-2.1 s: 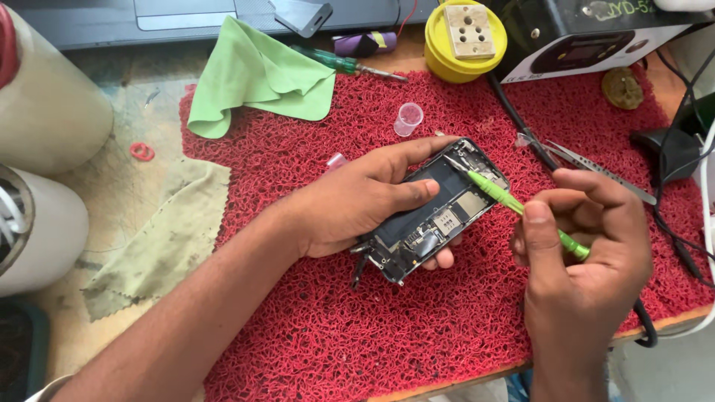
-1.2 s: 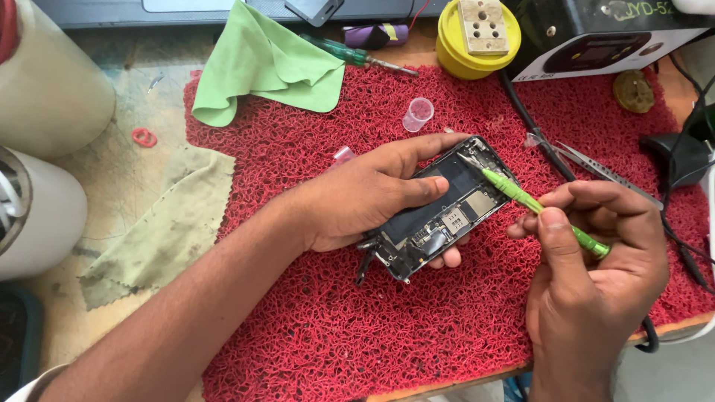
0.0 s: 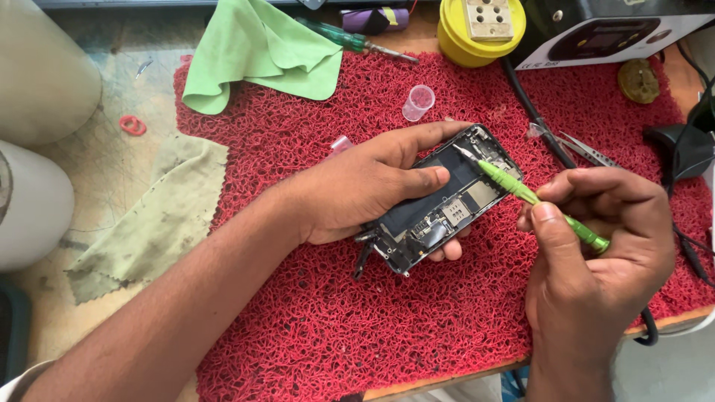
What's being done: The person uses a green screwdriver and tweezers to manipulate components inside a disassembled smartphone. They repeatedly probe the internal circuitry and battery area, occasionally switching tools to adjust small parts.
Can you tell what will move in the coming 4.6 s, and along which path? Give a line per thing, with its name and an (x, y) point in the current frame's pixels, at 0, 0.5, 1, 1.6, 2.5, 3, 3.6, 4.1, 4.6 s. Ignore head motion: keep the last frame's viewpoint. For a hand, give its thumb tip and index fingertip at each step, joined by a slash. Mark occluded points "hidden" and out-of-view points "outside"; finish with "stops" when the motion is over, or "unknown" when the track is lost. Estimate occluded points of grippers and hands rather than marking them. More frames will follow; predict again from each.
disassembled black smartphone: (442, 199) (446, 199) (445, 197) (443, 198) (450, 251) (446, 264) stops
lime green screwdriver: (532, 198) (534, 196) (530, 195) (532, 191) (557, 171) (541, 141) (552, 138) (561, 134) (589, 235)
left hand: (447, 168)/(474, 128) (448, 168)/(477, 127) (448, 167)/(476, 126) (446, 165)/(472, 122) (471, 215)/(478, 196) (439, 132)/(424, 108) (428, 111)/(427, 98) (413, 97)/(418, 82) (474, 184)/(462, 140)
right hand: (542, 205)/(580, 190) (543, 208)/(586, 192) (562, 194)/(571, 184) (556, 190)/(578, 177) (604, 176)/(609, 164) (580, 126)/(591, 112) (582, 127)/(603, 112) (592, 124)/(621, 98) (637, 219)/(642, 211)

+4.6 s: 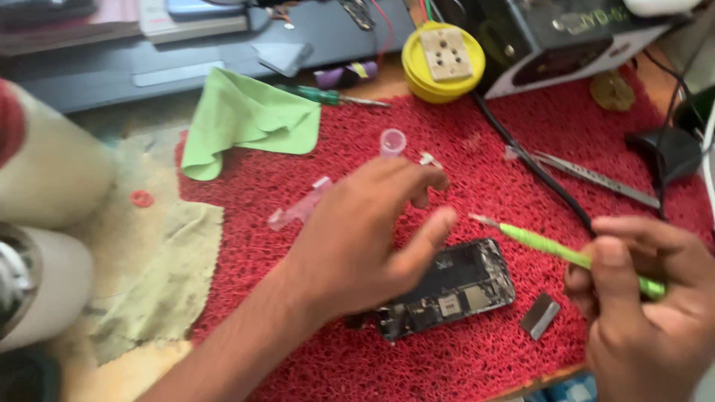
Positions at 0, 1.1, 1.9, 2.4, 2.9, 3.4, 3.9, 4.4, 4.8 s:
disassembled black smartphone: (442, 289) (463, 266) (462, 263) (460, 255) (460, 249) (455, 247) (455, 250) (462, 253) (461, 254)
lime green screwdriver: (566, 254) (519, 292) (513, 286) (506, 274) (497, 270) (486, 261) (454, 250) (488, 273) (499, 279)
left hand: (446, 222)/(432, 179) (463, 303)/(452, 193) (459, 304)/(446, 184) (457, 303)/(446, 175) (454, 292)/(447, 178) (452, 282)/(447, 189) (453, 298)/(437, 190) (460, 293)/(443, 186) (462, 298)/(445, 188)
right hand: (607, 235)/(612, 226) (520, 302)/(521, 271) (519, 292)/(515, 272) (520, 281)/(507, 292) (504, 285)/(503, 312) (480, 277)/(496, 279) (480, 298)/(476, 256) (503, 270)/(519, 239) (500, 272)/(516, 251)

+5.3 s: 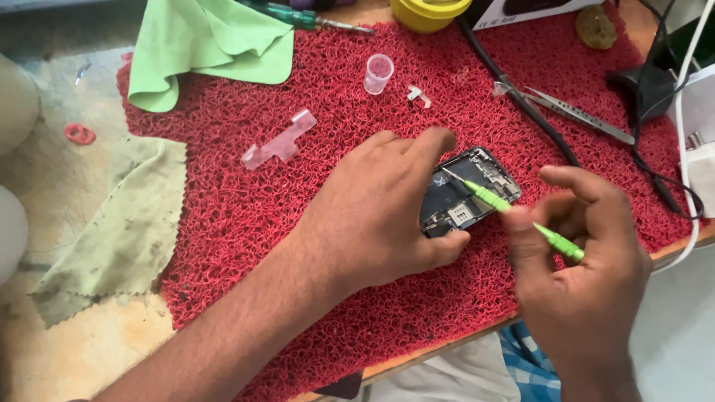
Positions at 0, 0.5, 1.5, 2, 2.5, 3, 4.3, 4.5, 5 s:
disassembled black smartphone: (455, 198) (452, 201) (446, 214) (446, 214) (446, 214) (446, 214) (431, 196) stops
lime green screwdriver: (513, 212) (512, 220) (524, 225) (534, 218) (534, 216) (583, 190) (557, 77) stops
silver metal tweezers: (580, 115) (580, 115) (580, 115) (580, 115) (580, 115) (580, 115) (518, 157) (517, 157) (505, 152)
left hand: (460, 241)/(444, 136) (457, 249)/(435, 138) (447, 183)/(444, 175) (390, 64)/(384, 57) (382, 60)/(379, 50) (479, 230)/(459, 129) (411, 230)/(439, 85) (411, 228)/(440, 89) (409, 231)/(441, 92)
right hand: (520, 214)/(548, 178) (523, 216)/(539, 195) (526, 237)/(538, 219) (534, 230)/(549, 217) (537, 226)/(552, 215) (579, 205)/(595, 198) (531, 168)/(518, 158) (529, 165)/(515, 158) (524, 154)/(499, 147)

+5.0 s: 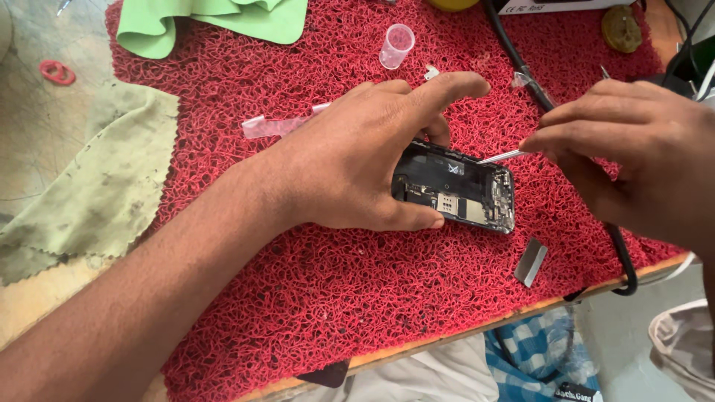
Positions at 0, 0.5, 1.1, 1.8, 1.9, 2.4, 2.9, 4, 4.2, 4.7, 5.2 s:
silver metal tweezers: (525, 152) (524, 151) (520, 146) (525, 146) (525, 148) (525, 148) (551, 161) (547, 144) (549, 146) (536, 151) (538, 154)
left hand: (424, 220)/(484, 74) (424, 223)/(484, 79) (424, 222)/(471, 107) (427, 221)/(465, 123) (428, 225)/(460, 139) (424, 220)/(456, 154) (427, 219)/(461, 154) (431, 218)/(459, 148) stops
right hand: (551, 155)/(527, 144) (545, 152)/(530, 142) (543, 148)/(530, 139) (542, 152)/(526, 140) (542, 152)/(527, 140) (545, 152)/(530, 141) (583, 173)/(557, 156) (567, 149)/(549, 132) (568, 150)/(550, 135) (566, 159)/(548, 144) (569, 162)/(549, 149)

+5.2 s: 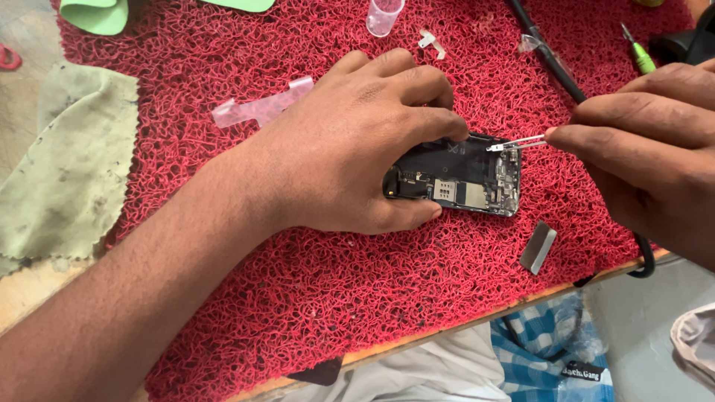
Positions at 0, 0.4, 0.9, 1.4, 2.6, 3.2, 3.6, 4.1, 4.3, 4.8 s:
disassembled black smartphone: (446, 173) (448, 174) (452, 174) (453, 176) (452, 169) (461, 172) (480, 191) (501, 211) (509, 218) (530, 150)
silver metal tweezers: (546, 140) (553, 139) (568, 156) (550, 162) (554, 160) (539, 166) (565, 159) (599, 150) (614, 146) (636, 57)
left hand: (423, 211)/(458, 131) (425, 211)/(460, 131) (427, 214)/(460, 130) (429, 217)/(461, 130) (429, 217)/(466, 125) (439, 224)/(480, 102) (458, 276)/(496, 245) (463, 243)/(486, 226) (465, 230)/(511, 177) (498, 213)/(532, 88)
right hand: (580, 148)/(559, 134) (571, 146)/(563, 132) (567, 163)/(576, 139) (555, 165)/(560, 151) (557, 167)/(557, 147) (567, 200)/(553, 159) (565, 207)/(559, 168) (566, 195)/(567, 165) (610, 165)/(614, 129) (601, 94)/(568, 76)

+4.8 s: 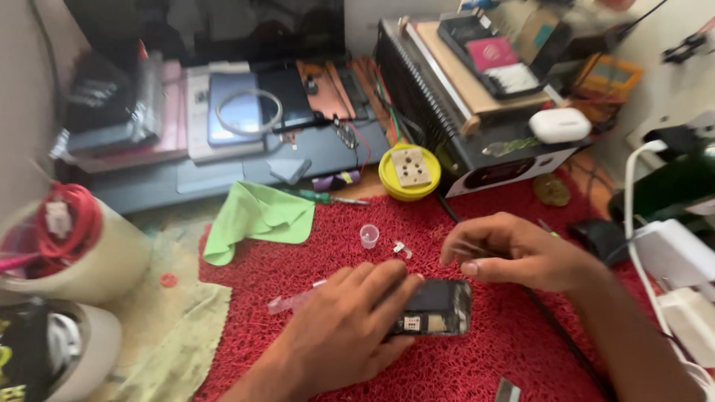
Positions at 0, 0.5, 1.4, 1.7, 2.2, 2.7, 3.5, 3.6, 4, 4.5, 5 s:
disassembled black smartphone: (418, 307) (400, 281) (396, 273) stops
silver metal tweezers: (477, 251) (492, 241) (486, 260) (489, 261) (489, 255) (486, 251) (483, 252) (487, 254) (483, 268) (466, 257) (463, 258)
left hand: (409, 343)/(411, 277) (400, 314)/(393, 254) (398, 306)/(389, 250) (398, 306)/(389, 250) (400, 300)/(384, 247) (398, 297)/(383, 249) (401, 298)/(386, 247) (401, 299)/(386, 246) (399, 307)/(387, 251) (399, 305)/(387, 243) (399, 308)/(390, 241)
right hand: (464, 271)/(449, 260) (489, 254)/(475, 240) (499, 271)/(479, 256) (501, 271)/(481, 256) (494, 265)/(480, 248) (487, 259)/(476, 244) (482, 260)/(473, 247) (489, 263)/(479, 249) (491, 275)/(474, 260) (473, 266)/(458, 248) (469, 266)/(455, 250)

